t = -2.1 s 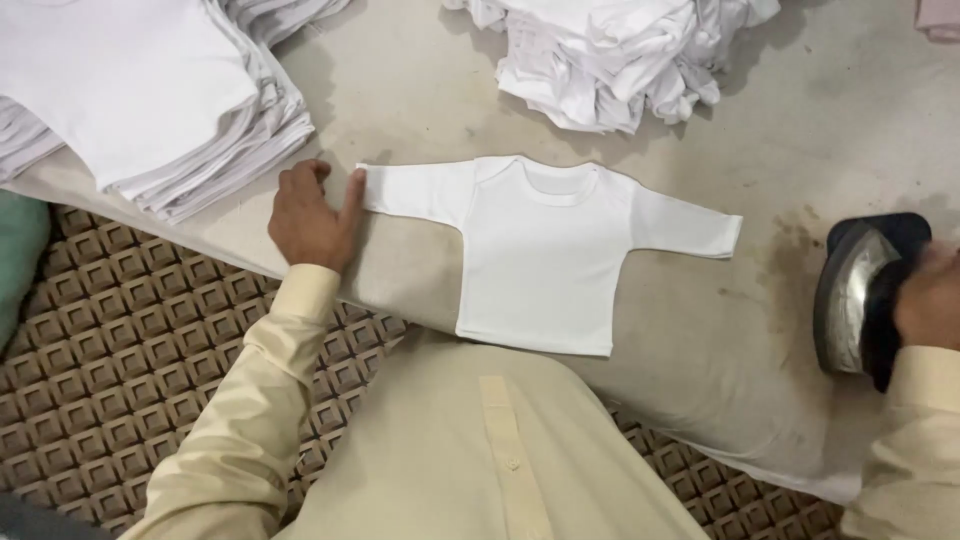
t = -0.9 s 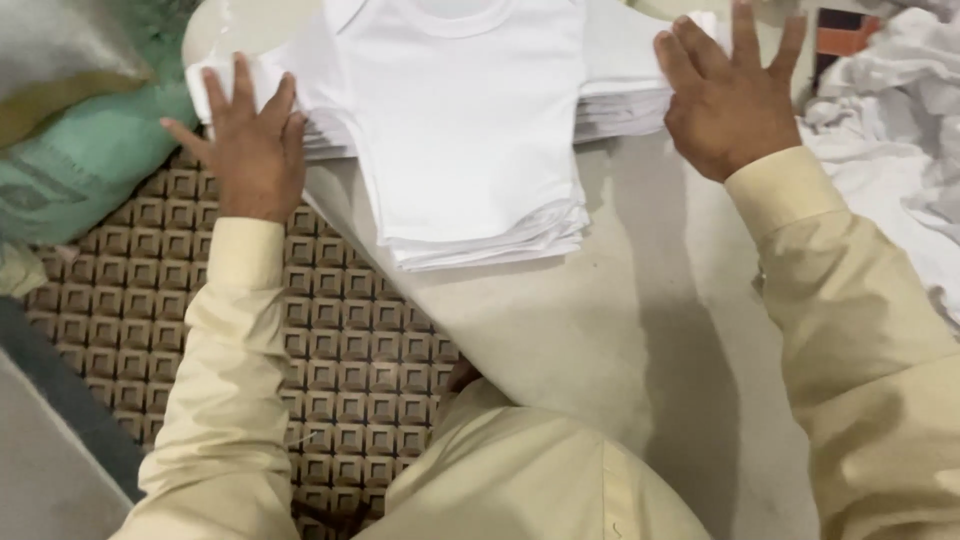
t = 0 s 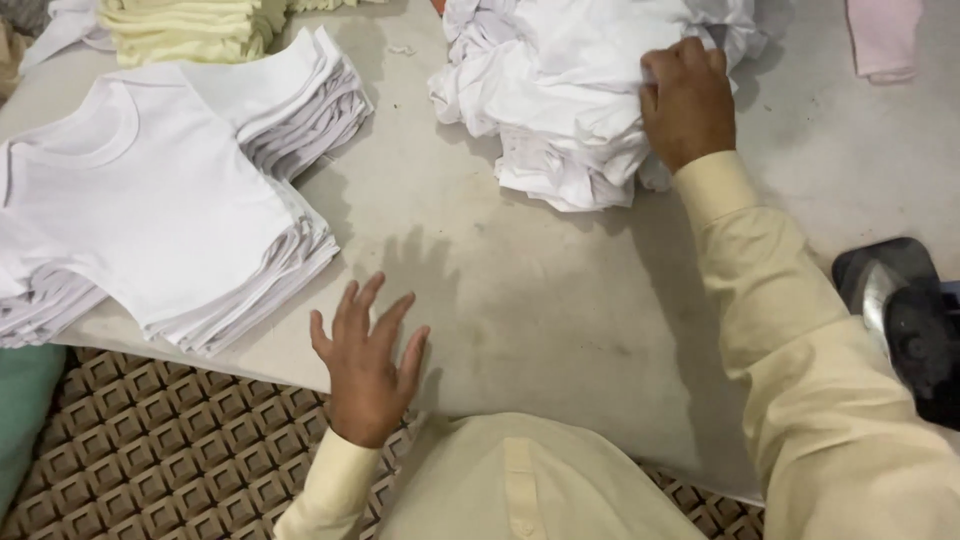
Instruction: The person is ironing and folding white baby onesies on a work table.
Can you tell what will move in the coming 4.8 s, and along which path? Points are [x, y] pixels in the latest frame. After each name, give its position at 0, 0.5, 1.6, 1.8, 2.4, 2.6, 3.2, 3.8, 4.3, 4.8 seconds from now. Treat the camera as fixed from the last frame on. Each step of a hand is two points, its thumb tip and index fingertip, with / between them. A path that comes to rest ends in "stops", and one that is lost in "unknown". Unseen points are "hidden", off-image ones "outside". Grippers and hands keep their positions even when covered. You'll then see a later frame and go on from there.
white long-sleeved baby shirt: [630, 67] [600, 150] [459, 329] [460, 341] [516, 463] [539, 444] [579, 333] [580, 328] [566, 329] [559, 321]
left hand: [419, 330]/[410, 298] [513, 331]/[537, 338] [400, 407]/[394, 401] [363, 406]/[356, 396] [393, 367]/[406, 381] [438, 329]/[463, 324] [505, 412]/[507, 394] [417, 253]/[407, 267] [427, 265]/[417, 271] [423, 272]/[392, 253]
right hand: [653, 84]/[649, 60] [565, 199]/[558, 191] [517, 380]/[520, 376] [549, 396]/[551, 391] [674, 435]/[659, 460] [700, 399]/[673, 390] [651, 431]/[636, 406] [755, 274]/[761, 250] [537, 262]/[531, 242] [548, 271]/[532, 258]

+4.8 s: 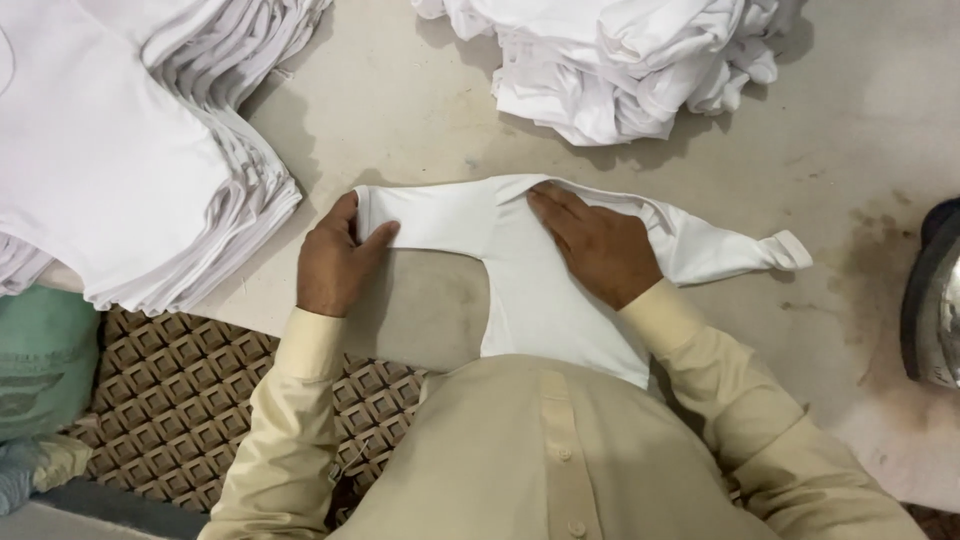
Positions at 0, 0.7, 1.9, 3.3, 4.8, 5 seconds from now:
white long-sleeved baby shirt: [558, 285] [572, 272] [593, 282] [585, 273] [568, 278] [567, 282]
black and silver steam iron: [934, 312] [934, 312] [934, 312] [934, 312] [659, 211] [664, 214]
left hand: [398, 225]/[365, 197] [421, 241]/[382, 186] [635, 217]/[640, 201] [686, 269]/[680, 199] [630, 380]/[631, 388] [618, 393]/[611, 375]
right hand: [548, 227]/[531, 208] [521, 315]/[526, 295] [828, 240]/[879, 224] [684, 257]/[716, 216] [644, 162]/[678, 128] [650, 174]/[682, 137]

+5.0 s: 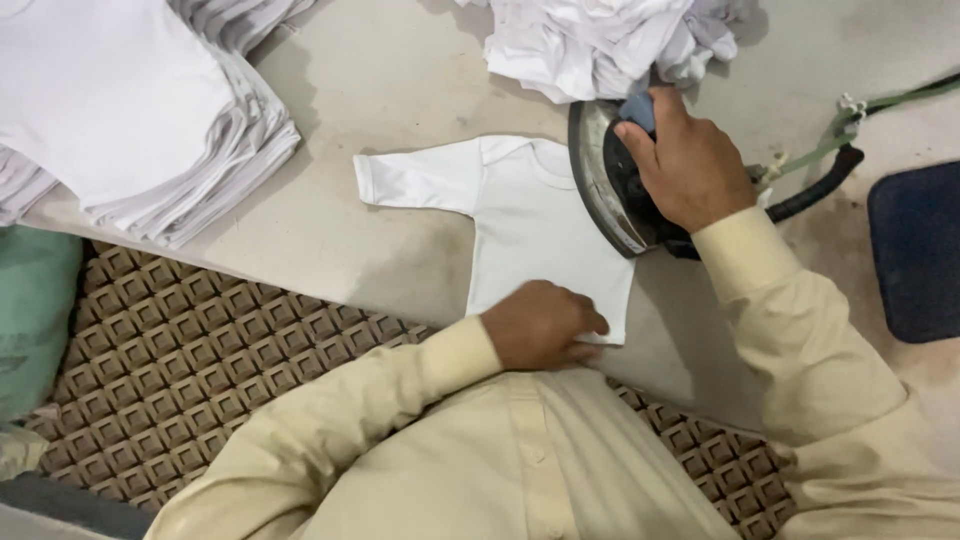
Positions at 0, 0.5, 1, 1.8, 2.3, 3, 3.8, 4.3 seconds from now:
black and silver steam iron: [638, 177] [552, 164] [473, 145] [370, 185] [488, 258] [512, 338] [744, 353] [939, 271]
left hand: [592, 344]/[586, 330] [383, 191]/[375, 177] [354, 195]/[347, 168] [293, 189]/[289, 188] [300, 190]/[291, 189] [300, 192]/[293, 188] [562, 292]/[545, 217] [437, 189]/[401, 157]
right hand: [623, 127]/[653, 99] [541, 166]/[541, 121] [462, 188]/[447, 144] [343, 184]/[349, 152] [493, 246]/[519, 199] [514, 356]/[510, 310] [772, 303]/[765, 296] [927, 206]/outside

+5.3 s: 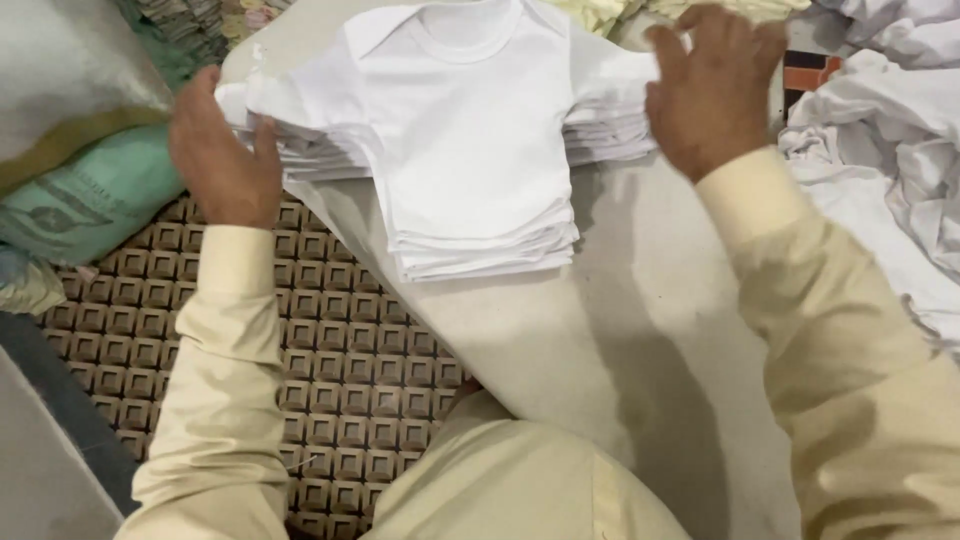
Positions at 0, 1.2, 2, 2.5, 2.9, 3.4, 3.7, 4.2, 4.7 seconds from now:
white long-sleeved baby shirt: [465, 112] [449, 127] stops
white long-sleeved baby shirt: hidden hidden [714, 375] [698, 392] [753, 397] [721, 400] [712, 399] [671, 433] [689, 468]
left hand: [264, 119]/[221, 81] [647, 438]/[658, 430] [628, 466]/[629, 453] [621, 463]/[622, 450] [750, 412]/[738, 380] [650, 448]/[653, 433] [686, 395]/[681, 360] [568, 437]/[568, 423] [621, 420]/[642, 385]
right hand: [656, 90]/[661, 47] outside [721, 452]/[730, 430] outside [750, 380]/[749, 358] outside/[710, 532] [680, 477]/[702, 473] [686, 529]/[702, 517] [758, 538]/[766, 488]

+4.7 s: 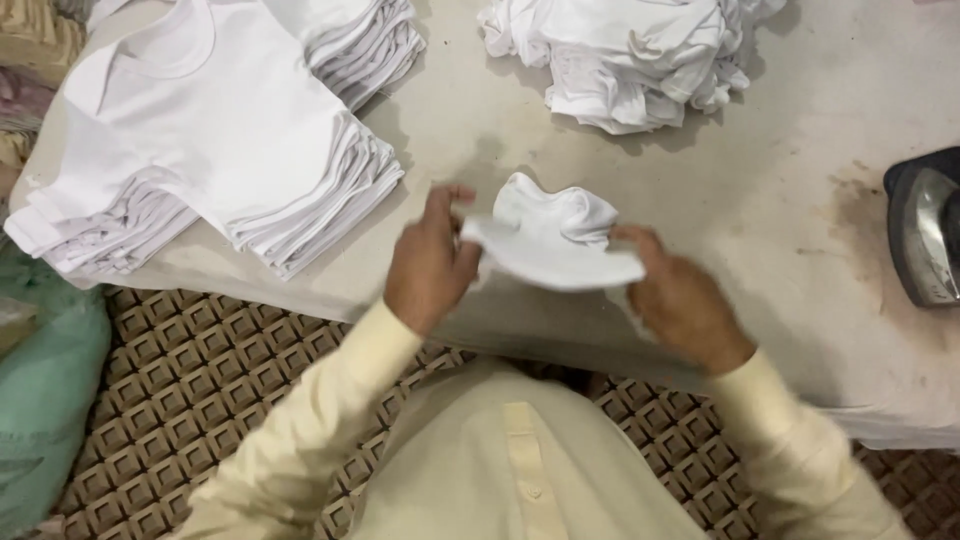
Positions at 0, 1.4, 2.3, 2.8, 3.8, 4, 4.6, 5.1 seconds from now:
white long-sleeved baby shirt: [552, 240] [651, 244] [634, 243] [632, 244] [640, 252] [637, 247] [647, 251] [649, 242]
left hand: [473, 234]/[471, 199] [566, 223]/[577, 214] [463, 194]/[439, 191] [449, 210]/[437, 215] [627, 222]/[593, 172] [633, 301]/[624, 240] [660, 194]/[672, 182] [671, 174]/[666, 173]
right hand: [644, 262]/[630, 226] [754, 231]/[739, 213] [612, 185]/[603, 166] [622, 169]/[623, 176] [576, 344]/[579, 342] [627, 331]/[622, 319] [806, 199]/[819, 203] [799, 203]/[808, 209]

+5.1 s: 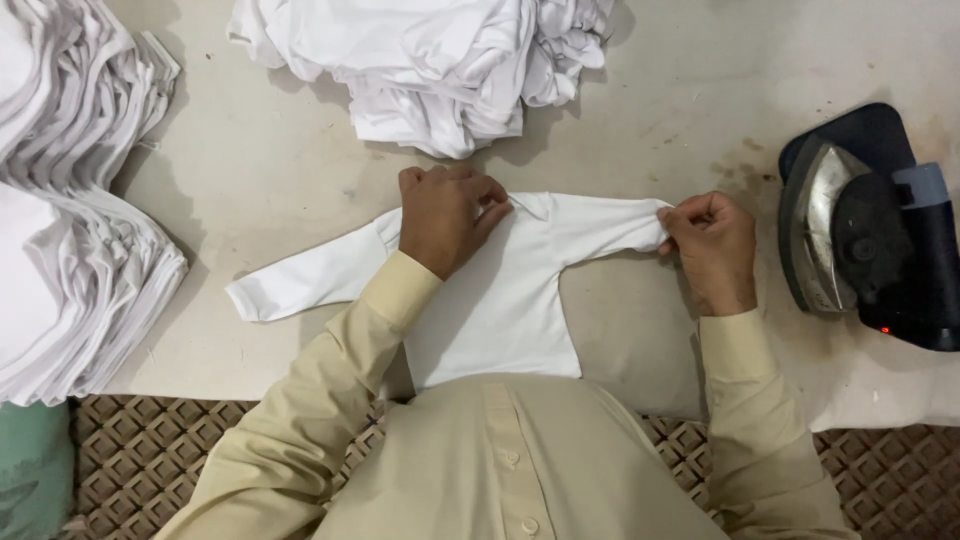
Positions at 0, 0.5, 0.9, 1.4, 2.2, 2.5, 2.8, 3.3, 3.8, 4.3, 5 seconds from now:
white long-sleeved baby shirt: [489, 285] [491, 285] [493, 283] [478, 282] [477, 289] [477, 289] [477, 289] [471, 286] [467, 297] [471, 316] [430, 348]
black and silver steam iron: [862, 237] [862, 237] [862, 237] [862, 237] [862, 237] [862, 237] [856, 238] [591, 236] [535, 210] [459, 243] [341, 275]
left hand: [502, 204]/[498, 200] [501, 202]/[500, 190] [504, 200]/[502, 189] [569, 254]/[540, 198] [572, 259]/[547, 192] [572, 259]/[546, 191] [571, 260]/[544, 192] [572, 372]/[562, 345] [541, 395]/[547, 366] [265, 302]/[251, 290] [194, 323]/[173, 312]
right hand: [664, 211]/[673, 218] [667, 210]/[681, 214] [671, 206]/[691, 210] [680, 199]/[680, 193] [573, 258]/[603, 201] [693, 215]/[732, 168] [875, 191]/[900, 187] [565, 240]/[575, 205] [485, 186]/[510, 152] [405, 262]/[401, 218] [266, 327]/[257, 289]

